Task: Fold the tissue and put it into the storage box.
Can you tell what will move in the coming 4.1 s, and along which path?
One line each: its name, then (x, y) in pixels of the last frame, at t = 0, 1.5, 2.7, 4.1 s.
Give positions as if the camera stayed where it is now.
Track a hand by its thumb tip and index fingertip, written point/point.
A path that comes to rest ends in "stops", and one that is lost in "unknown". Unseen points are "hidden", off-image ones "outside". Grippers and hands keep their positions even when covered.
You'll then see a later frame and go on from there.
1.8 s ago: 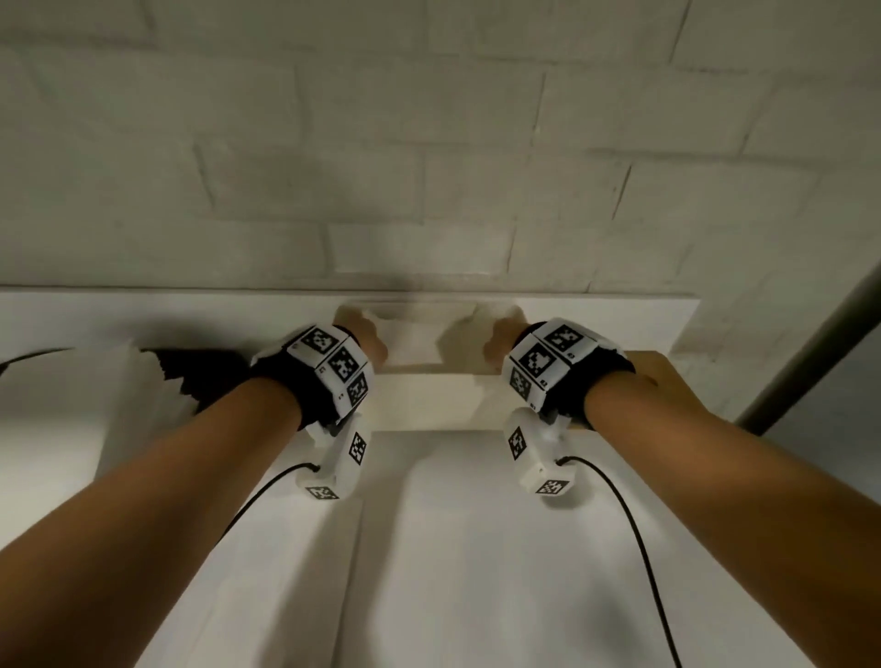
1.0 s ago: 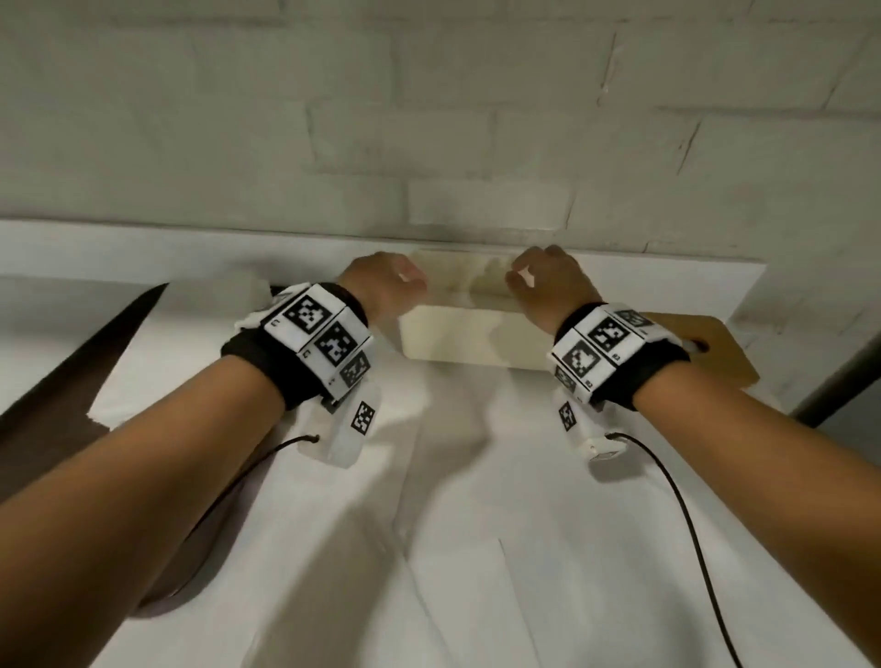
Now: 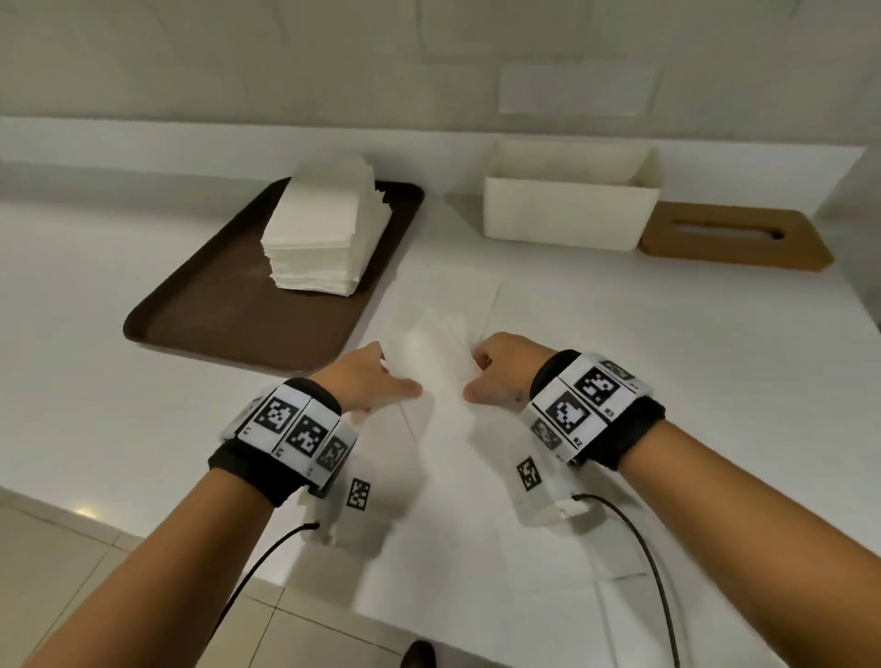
thin bunch of white tissues: (429, 406) (411, 397) (425, 413) (322, 337)
left hand: (420, 391)/(392, 384) (396, 372)/(400, 371) (405, 365)/(396, 363) (304, 303)/(315, 288)
right hand: (471, 395)/(486, 390) (521, 420)/(585, 385) (449, 293)/(457, 324) (428, 367)/(473, 313)

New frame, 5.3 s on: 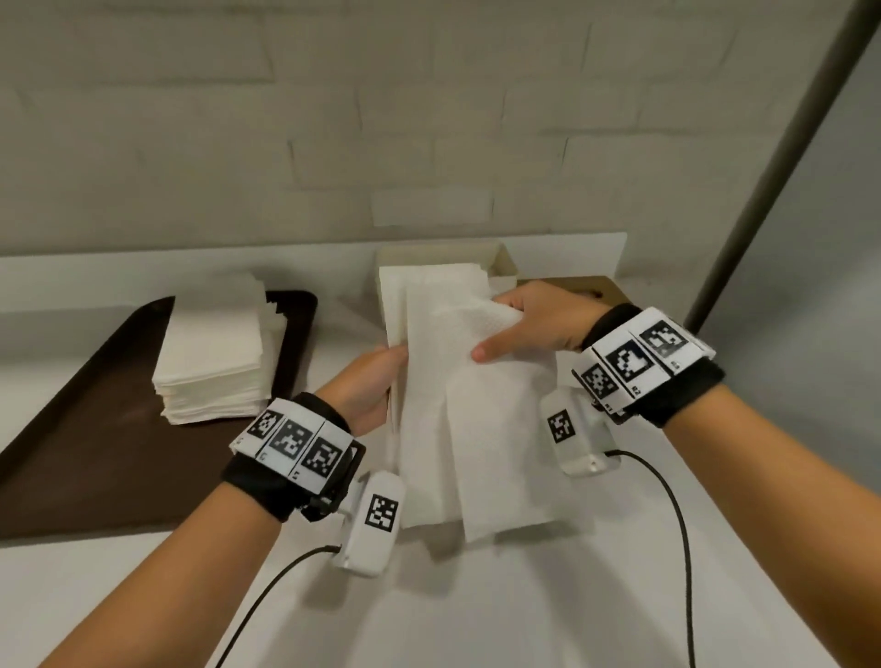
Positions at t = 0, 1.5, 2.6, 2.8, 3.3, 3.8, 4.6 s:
thin bunch of white tissues: (461, 393) (514, 389) (500, 392) (511, 406) (515, 396) (497, 399) (491, 364)
left hand: (431, 343)/(454, 346) (510, 365)/(507, 347) (457, 410)/(453, 381) (463, 424)/(460, 398) (460, 418)/(468, 401) (453, 409)/(452, 379) (443, 386)/(439, 370)
right hand: (466, 357)/(474, 337) (533, 355)/(551, 274) (559, 390)/(561, 365) (561, 403)/(549, 376) (560, 407)/(554, 388) (547, 386)/(547, 365) (545, 353)/(548, 334)

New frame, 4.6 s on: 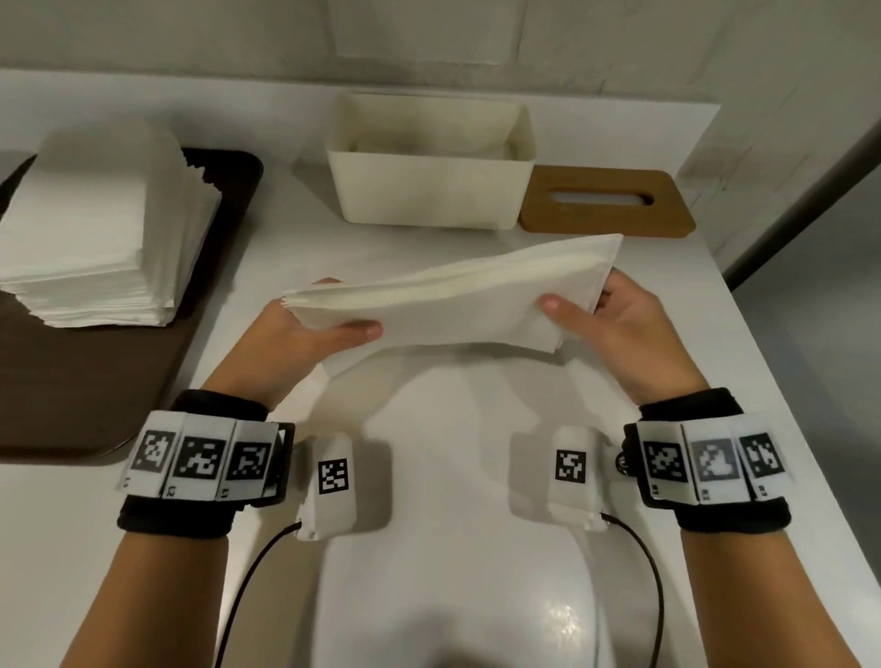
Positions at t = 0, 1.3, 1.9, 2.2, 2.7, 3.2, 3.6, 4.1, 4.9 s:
thin bunch of white tissues: (457, 303) (479, 282) (509, 282) (492, 305) (477, 284) (505, 268) (494, 327) (494, 332) (475, 296)
left hand: (383, 328)/(380, 304) (486, 228)/(471, 177) (484, 280)/(470, 202) (481, 296)/(464, 218) (469, 294)/(444, 205) (415, 305)/(408, 274) (421, 343)/(428, 294) (438, 351)/(435, 318) (420, 308)/(417, 277)
right hand: (540, 296)/(551, 268) (513, 307)/(510, 271) (526, 277)/(518, 232) (496, 298)/(487, 264) (478, 289)/(474, 272) (611, 281)/(618, 238) (563, 345)/(576, 292) (548, 352)/(552, 321) (545, 305)/(539, 296)

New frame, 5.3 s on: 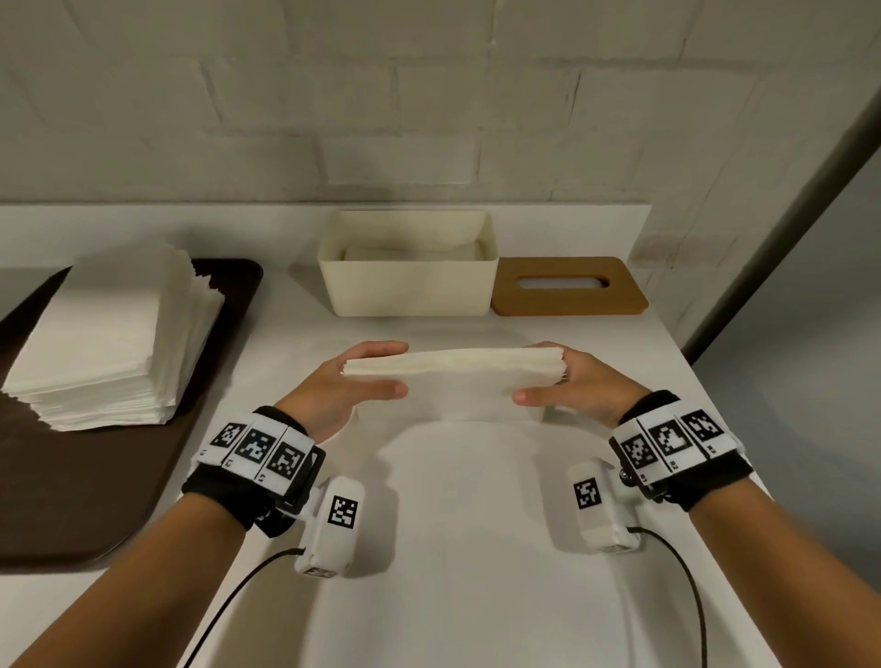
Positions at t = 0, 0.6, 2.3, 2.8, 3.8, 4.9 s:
thin bunch of white tissues: (454, 380) (467, 387) hidden hidden (395, 249) (395, 249)
thick stack of white tissues: (107, 322) (107, 322) (107, 322) (107, 322) (119, 312) (432, 353)
left hand: (407, 395)/(408, 350) (418, 418)/(423, 390) (353, 229)/(343, 228) (88, 249)/(87, 264) (113, 303)/(81, 322) (382, 357)/(406, 313)
right hand: (511, 399)/(509, 361) (515, 396)/(510, 371) (443, 238)/(459, 218) (235, 259)/(258, 257) (143, 326)/(168, 326) (485, 374)/(478, 324)

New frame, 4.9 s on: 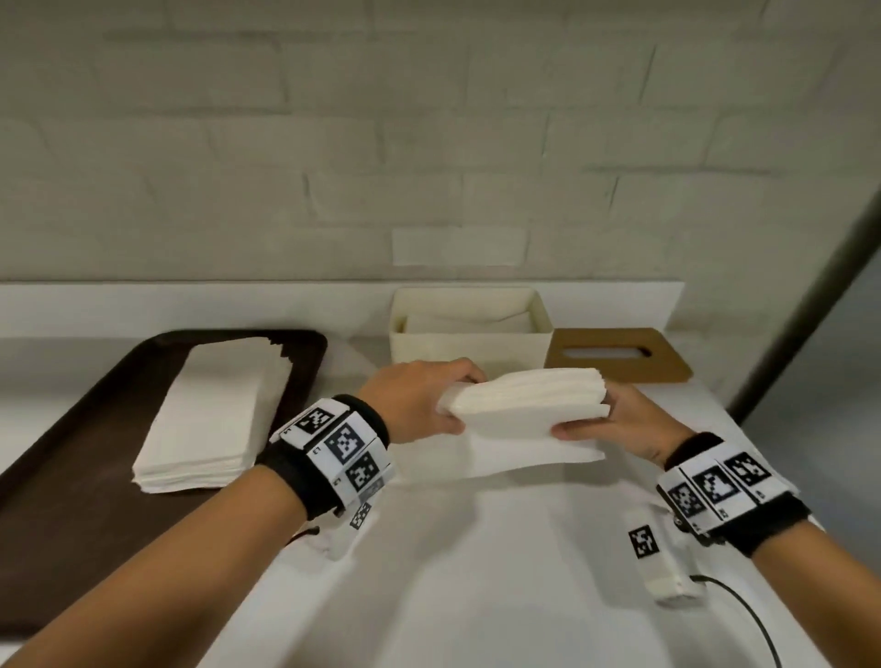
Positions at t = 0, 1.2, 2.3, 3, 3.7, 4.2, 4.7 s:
thick stack of white tissues: (512, 420) (544, 394) (535, 437) (552, 414) (532, 378) (533, 396) (559, 382)
left hand: (467, 423)/(485, 383) (468, 415)/(472, 371) (484, 469)/(490, 412) (571, 380)/(579, 331) (530, 412)/(510, 350) (541, 413)/(501, 352) (529, 456)/(517, 407)
right hand: (561, 441)/(550, 393) (597, 424)/(587, 380) (592, 460)/(574, 419) (556, 431)/(543, 366) (537, 395)/(529, 342) (537, 395)/(530, 351) (577, 353)/(577, 330)

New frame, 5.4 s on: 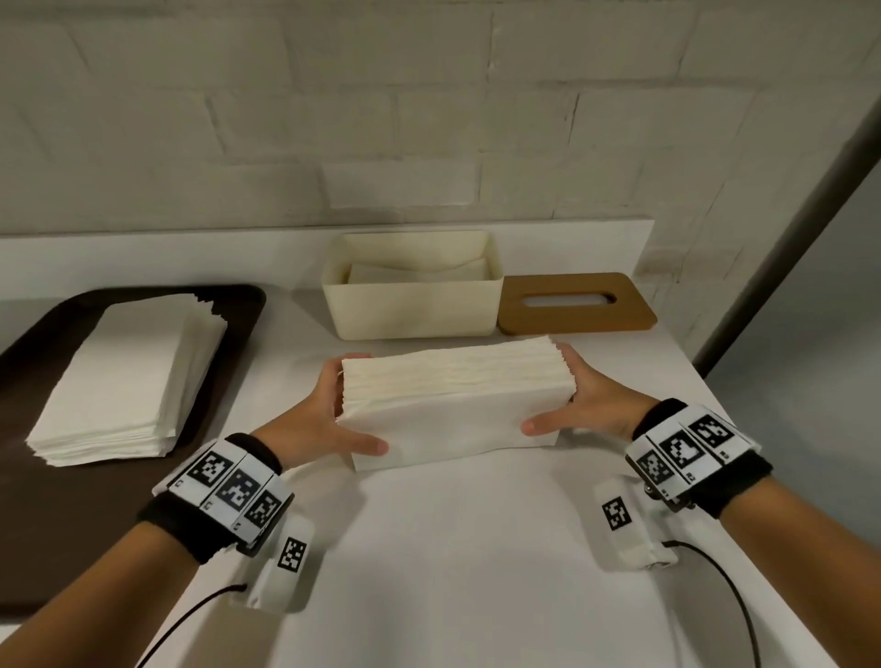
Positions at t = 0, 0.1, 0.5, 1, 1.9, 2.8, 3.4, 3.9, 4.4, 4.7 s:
thick stack of white tissues: (454, 402) (454, 402) (457, 410) (454, 394) (408, 229) (392, 265) stops
uneven stack of white tissues: (128, 379) (128, 379) (128, 379) (128, 379) (128, 379) (128, 379) (128, 379) (128, 379) (150, 377) (170, 362)
left hand: (389, 442)/(374, 356) (400, 448)/(383, 349) (390, 458)/(386, 371) (385, 437)/(386, 370) (370, 250)/(339, 213) (359, 226)/(351, 211) (342, 221)/(345, 236) (76, 354)/(66, 369) (127, 354)/(108, 378) (145, 362)/(140, 315)
right hand: (522, 428)/(526, 347) (512, 428)/(508, 353) (529, 457)/(505, 398) (523, 420)/(502, 366) (455, 243)/(458, 221) (446, 246)/(460, 240) (411, 243)/(431, 254) (169, 343)/(180, 351) (173, 374)/(195, 372) (178, 358)/(224, 327)

